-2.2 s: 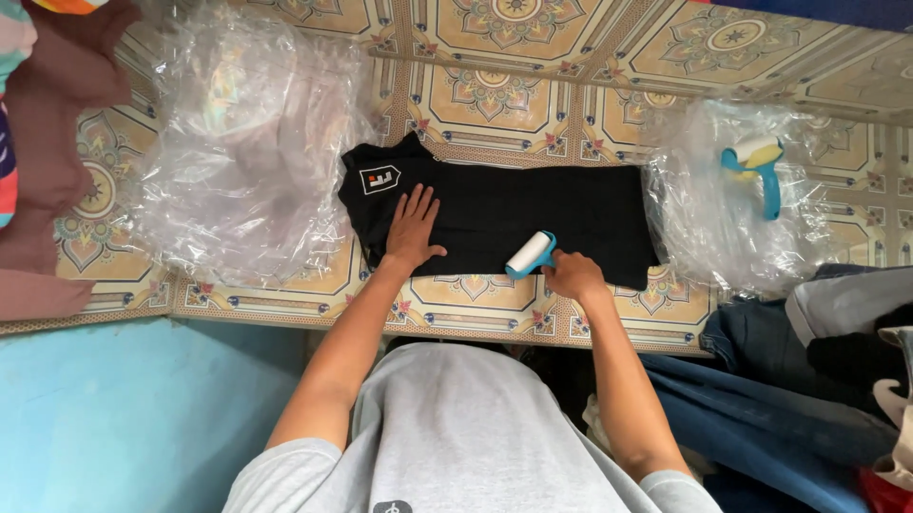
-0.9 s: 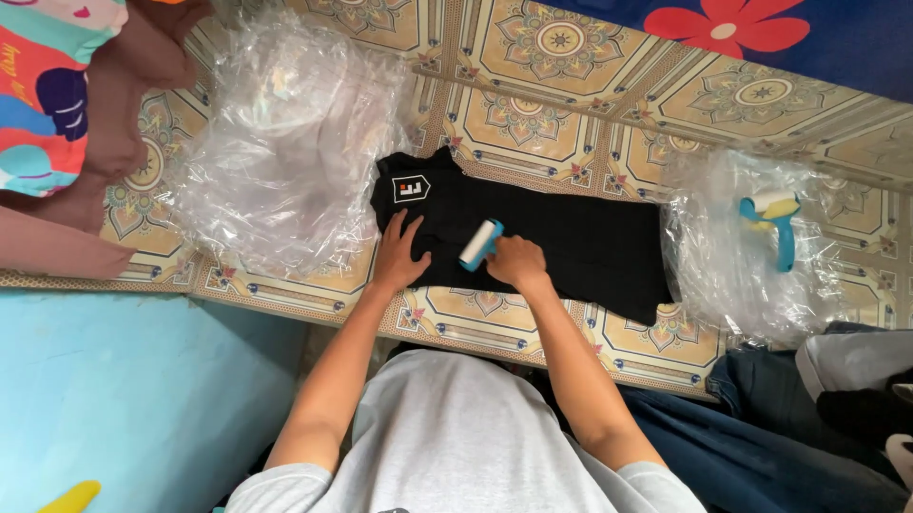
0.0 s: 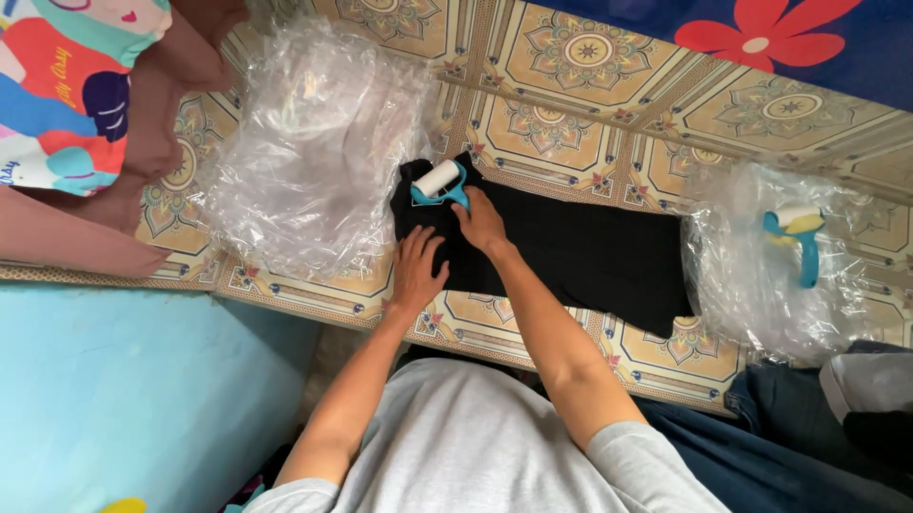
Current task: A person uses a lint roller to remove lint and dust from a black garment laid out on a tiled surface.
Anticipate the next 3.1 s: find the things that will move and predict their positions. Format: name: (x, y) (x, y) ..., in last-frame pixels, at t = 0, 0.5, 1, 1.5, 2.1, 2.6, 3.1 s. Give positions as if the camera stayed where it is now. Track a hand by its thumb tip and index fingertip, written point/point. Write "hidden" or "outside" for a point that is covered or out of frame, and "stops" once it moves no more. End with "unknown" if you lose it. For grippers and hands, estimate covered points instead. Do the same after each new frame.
black drawstring pants with logo: (545, 245) (551, 250) (576, 253) (525, 258) (549, 232) (549, 259) (554, 235)
blue lint roller with white roll: (441, 184) (471, 167) (535, 195) (525, 180) (636, 151) (560, 119) (634, 113)
left hand: (446, 263)/(443, 238) (486, 271)/(498, 272) (441, 275)/(434, 234) (417, 204)/(420, 188) (437, 146)/(437, 143) (518, 167)/(517, 147) (474, 187)/(483, 159)
right hand: (456, 202)/(464, 191) (459, 210)/(481, 192) (523, 231)/(536, 221) (508, 222)/(529, 209) (605, 186)/(629, 186) (521, 185)/(560, 160) (583, 166)/(624, 153)

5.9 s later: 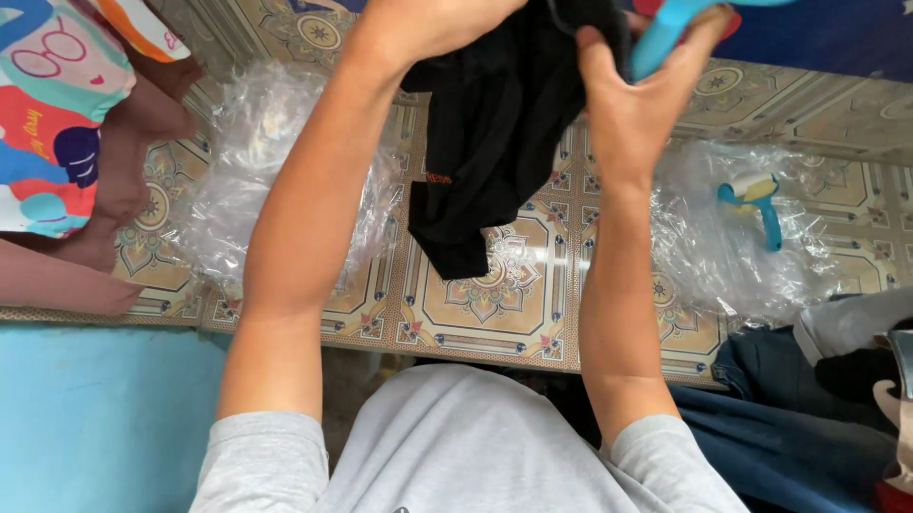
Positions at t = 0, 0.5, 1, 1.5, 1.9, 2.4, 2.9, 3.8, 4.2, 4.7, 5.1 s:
black drawstring pants with logo: (488, 121) (531, 131) (483, 138) (491, 166) (509, 178) (508, 207) (573, 190) (532, 210) (534, 257) (475, 249) (474, 240)
blue lint roller with white roll: (668, 29) (840, 49) (660, 35) (588, 78) (602, 101) (594, 213) (713, 218) (516, 66) (501, 174) (570, 250) (558, 262)
left hand: (491, 11)/(474, 11) (427, 40)/(438, 2) (544, 106)/outside (475, 115)/(491, 100) (512, 210)/(498, 177) (537, 261)/(512, 220) (436, 194)/(442, 183) (484, 229)/(486, 201) (398, 223)/(374, 219) (376, 253)/(346, 236) (477, 292)/(484, 270)
right hand: (592, 36)/outside (728, 98)/(837, 14) outside (536, 143)/(557, 107) (557, 154)/(585, 129) (569, 173)/(573, 185) (709, 175)/(705, 185) (478, 89)/(532, 52) (461, 214)/(486, 200) (545, 282)/(558, 273) (532, 301)/(551, 272)

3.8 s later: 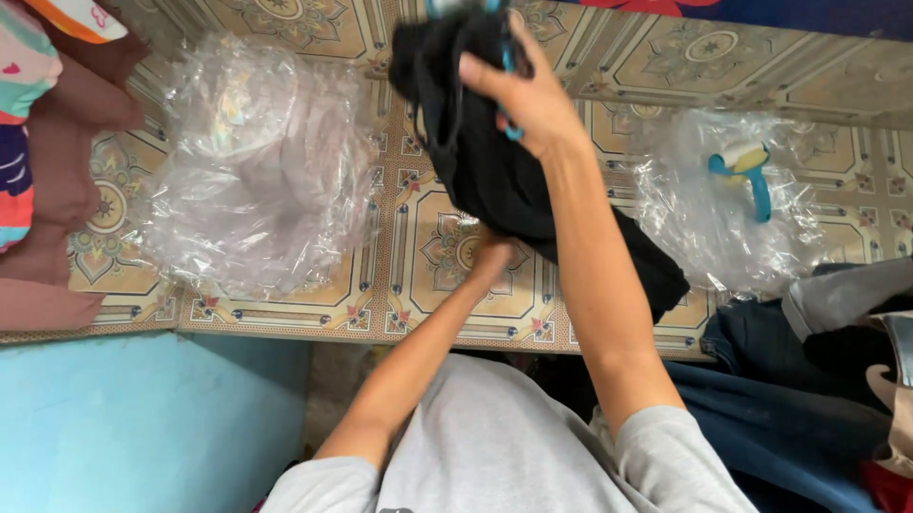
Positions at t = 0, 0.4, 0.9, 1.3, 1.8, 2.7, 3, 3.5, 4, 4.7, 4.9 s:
black drawstring pants with logo: (521, 192) (526, 240) (465, 236) (464, 225) (441, 230) (455, 229) (445, 229) (464, 214) (448, 189) (425, 177) (449, 186)
blue lint roller with white roll: (492, 36) (484, 155) (563, 230) (552, 244) (523, 211) (460, 283) stops
left hand: (472, 214)/(472, 185) (382, 214)/(358, 210) (362, 247)/(328, 232) (471, 279)/(476, 256) (493, 250)/(505, 228) (382, 255)/(401, 220) (412, 310)/(414, 272) (439, 195)/(446, 191) (406, 182)/(422, 162) (280, 140)/(277, 120) (332, 180)/(280, 118)
right hand: (452, 65)/(510, 19) (447, 201)/(473, 183) (541, 264)/(553, 255) (527, 285)/(546, 254) (500, 255)/(512, 243) (521, 254)/(518, 238) (520, 248)/(525, 213) (531, 216)/(532, 199) (542, 186)/(551, 176) (653, 167)/(649, 147) (713, 151)/(711, 144)

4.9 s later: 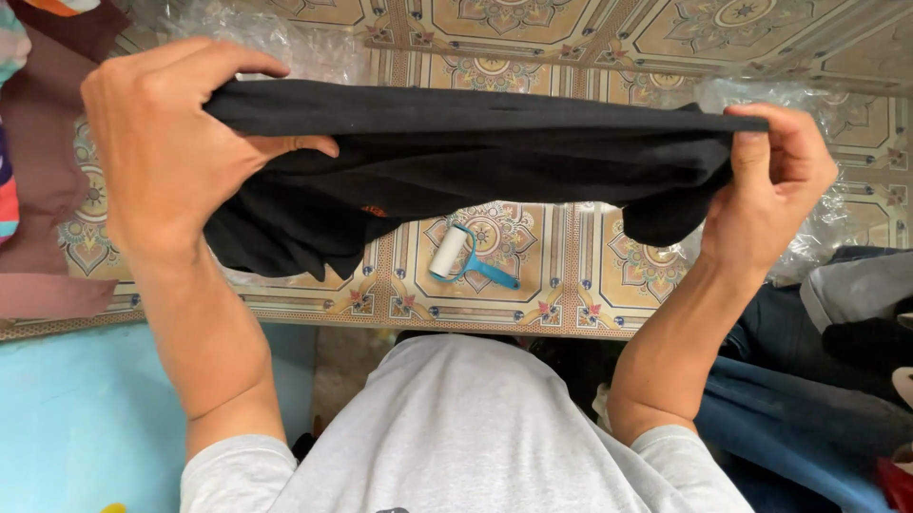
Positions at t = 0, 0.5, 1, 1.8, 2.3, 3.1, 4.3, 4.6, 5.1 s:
black drawstring pants with logo: (456, 154) (446, 127) (466, 164) (460, 168) (460, 170) (464, 163) (484, 169) stops
left hand: (332, 144)/(276, 73) (312, 58)/(319, 45) (385, 204)/(403, 183) (401, 233)/(394, 203) (380, 220)/(387, 195) (441, 209)/(424, 168) (416, 261)/(415, 204) (363, 209)/(383, 182) (344, 191)/(348, 174)
right hand: (740, 122)/(738, 115) (633, 119)/(635, 109) (539, 230)/(559, 198) (506, 208)/(521, 181) (477, 239)/(467, 218) (457, 211)/(461, 183) (496, 213)/(491, 208) (500, 213)/(511, 178) (570, 198)/(563, 180)

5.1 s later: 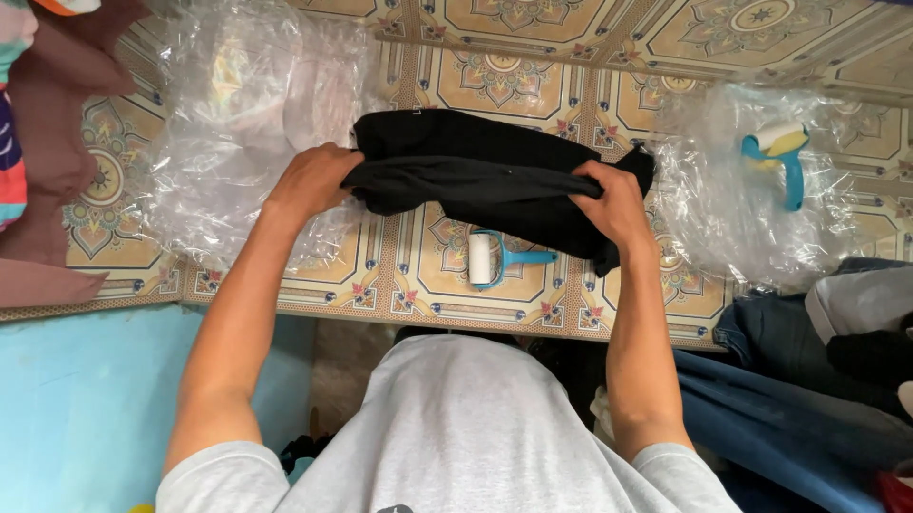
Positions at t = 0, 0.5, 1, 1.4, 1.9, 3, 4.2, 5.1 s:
black drawstring pants with logo: (492, 174) (472, 181) (504, 193) (495, 190) (496, 188) (465, 178) (461, 185) (456, 187)
left hand: (348, 187)/(353, 170) (296, 185)/(302, 161) (419, 231)/(409, 195) (386, 223)/(379, 230) (417, 236)/(409, 233) (331, 162)/(314, 155) (407, 128)/(403, 137) (417, 148)/(404, 149)
right hand: (576, 199)/(570, 182) (592, 224)/(592, 207) (435, 217)/(424, 212) (451, 215)/(441, 204) (432, 220)/(430, 197) (438, 219)/(432, 195) (577, 204)/(578, 202) (508, 248)/(522, 216)

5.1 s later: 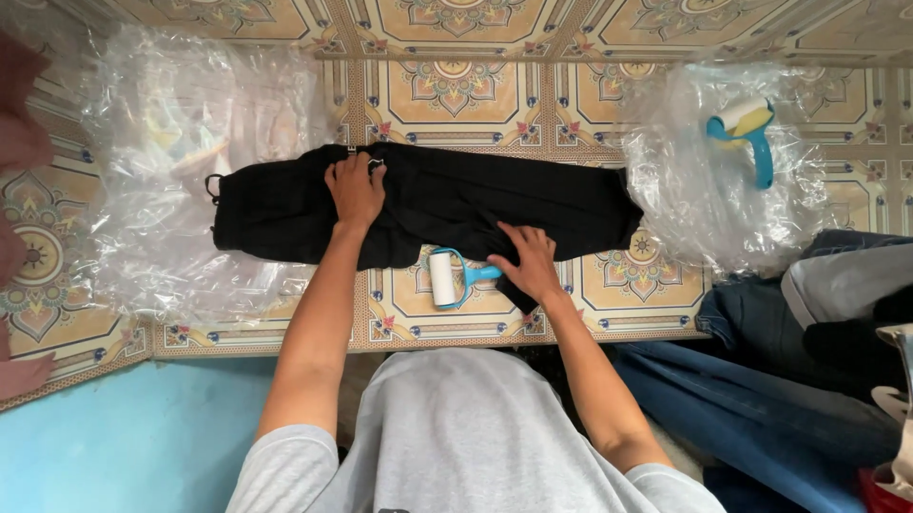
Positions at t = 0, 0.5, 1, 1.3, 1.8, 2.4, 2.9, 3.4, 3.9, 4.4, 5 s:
blue lint roller with white roll: (456, 278) (456, 278) (456, 278) (456, 278) (456, 278) (456, 278) (456, 278) (456, 278) (456, 278) (448, 282) (485, 178)
left hand: (384, 166)/(371, 168) (393, 153)/(377, 127) (422, 247)/(419, 234) (392, 201)/(390, 204) (332, 162)/(332, 162) (375, 199)/(384, 199) (401, 202)/(390, 178) (428, 212)/(421, 197) (412, 256)/(411, 227) (435, 224)/(424, 182) (459, 247)/(427, 193)
right hand: (488, 260)/(499, 225) (571, 195)/(573, 177) (553, 234)/(560, 187) (597, 216)/(588, 190) (630, 183)/(623, 171) (639, 185)/(634, 178) (547, 228)/(546, 224) (568, 241)/(572, 221) (554, 184)/(557, 176) (456, 298)/(456, 271) (489, 200)/(493, 177)

